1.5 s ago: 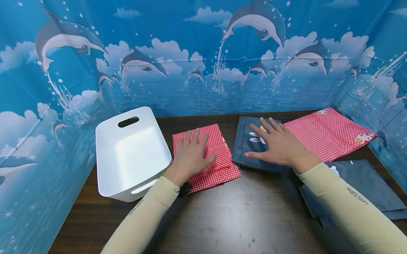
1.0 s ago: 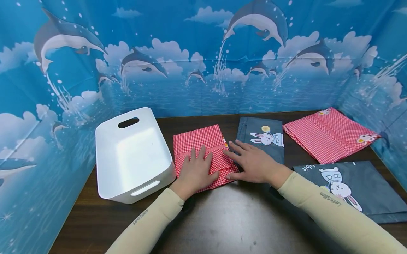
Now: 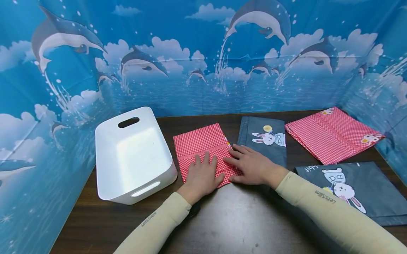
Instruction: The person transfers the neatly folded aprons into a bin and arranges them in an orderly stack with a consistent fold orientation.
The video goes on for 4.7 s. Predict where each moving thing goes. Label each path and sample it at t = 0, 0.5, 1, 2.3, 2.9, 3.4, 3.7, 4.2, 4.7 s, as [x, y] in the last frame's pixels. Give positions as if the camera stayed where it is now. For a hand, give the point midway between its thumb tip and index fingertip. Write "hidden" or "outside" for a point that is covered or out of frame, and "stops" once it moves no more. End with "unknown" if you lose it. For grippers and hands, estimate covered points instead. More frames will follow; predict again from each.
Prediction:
folded red gingham apron: [204, 154] [210, 154] [212, 157] stops
left hand: [215, 166] [217, 162] [200, 157] [195, 156] stops
right hand: [222, 169] [227, 169] [223, 150] [219, 149] [221, 151] [220, 157] [221, 164] stops

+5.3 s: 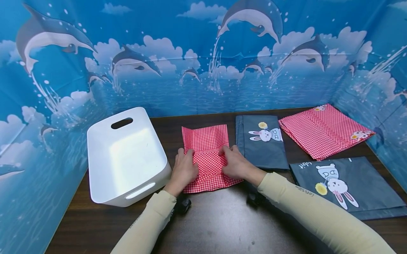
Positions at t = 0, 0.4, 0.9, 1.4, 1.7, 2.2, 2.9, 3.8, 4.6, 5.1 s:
folded red gingham apron: [208, 157] [208, 156] [209, 146] [211, 140] [209, 135] [201, 135] [192, 138] stops
left hand: [191, 157] [189, 155] [191, 145] [191, 137] [187, 133] [179, 130] [168, 131] stops
right hand: [217, 162] [215, 159] [220, 150] [223, 142] [222, 137] [213, 136] [206, 135] stops

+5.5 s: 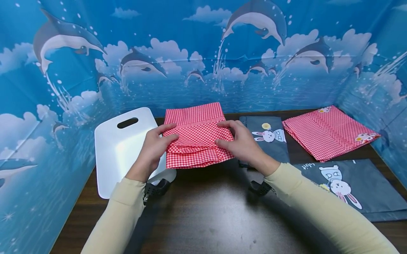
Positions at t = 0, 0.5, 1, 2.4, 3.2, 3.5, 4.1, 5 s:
folded red gingham apron: [196, 135] [199, 139] [199, 139] [183, 136] [145, 141] [137, 145] [131, 142] [126, 146]
left hand: [172, 129] [174, 132] [175, 133] [157, 129] [119, 132] [112, 135] [102, 137] [98, 144]
right hand: [212, 132] [213, 135] [214, 136] [199, 133] [167, 137] [159, 142] [153, 140] [149, 144]

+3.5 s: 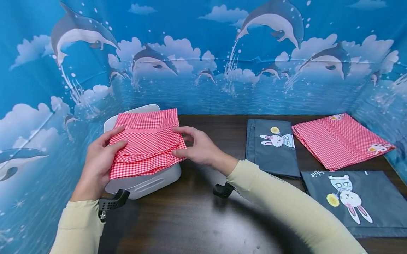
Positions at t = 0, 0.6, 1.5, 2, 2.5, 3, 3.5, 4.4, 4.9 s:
folded red gingham apron: [148, 143] [141, 139] [136, 143] [136, 146] [136, 146] [134, 146] [135, 146] [134, 143] [148, 151]
left hand: [122, 131] [113, 133] [108, 138] [109, 142] [108, 142] [108, 142] [107, 142] [105, 140] [110, 144]
right hand: [168, 140] [162, 138] [158, 142] [157, 143] [157, 143] [157, 143] [157, 143] [156, 142] [164, 145]

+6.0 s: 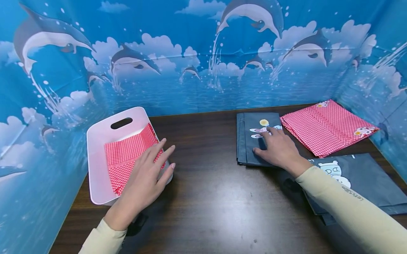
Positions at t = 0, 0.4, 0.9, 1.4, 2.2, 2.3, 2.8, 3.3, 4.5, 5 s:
folded dark gray rabbit apron: [261, 138] [261, 138] [258, 138] [244, 143] [228, 150] stops
left hand: [170, 158] [170, 163] [171, 164] [171, 164] [171, 163] [172, 162] [219, 171] [219, 163] [209, 152] [207, 151]
right hand: [253, 142] [259, 145] [255, 146] [243, 151] [227, 159] [227, 159] [226, 159] [226, 158] [237, 148] [241, 150]

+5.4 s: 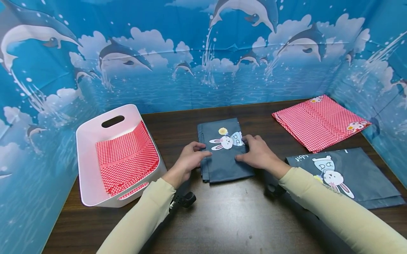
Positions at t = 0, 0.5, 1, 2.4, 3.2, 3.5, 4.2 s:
left hand: [204, 149] [205, 148] [206, 154] [208, 158] stops
right hand: [234, 147] [228, 147] [231, 154] [231, 160] stops

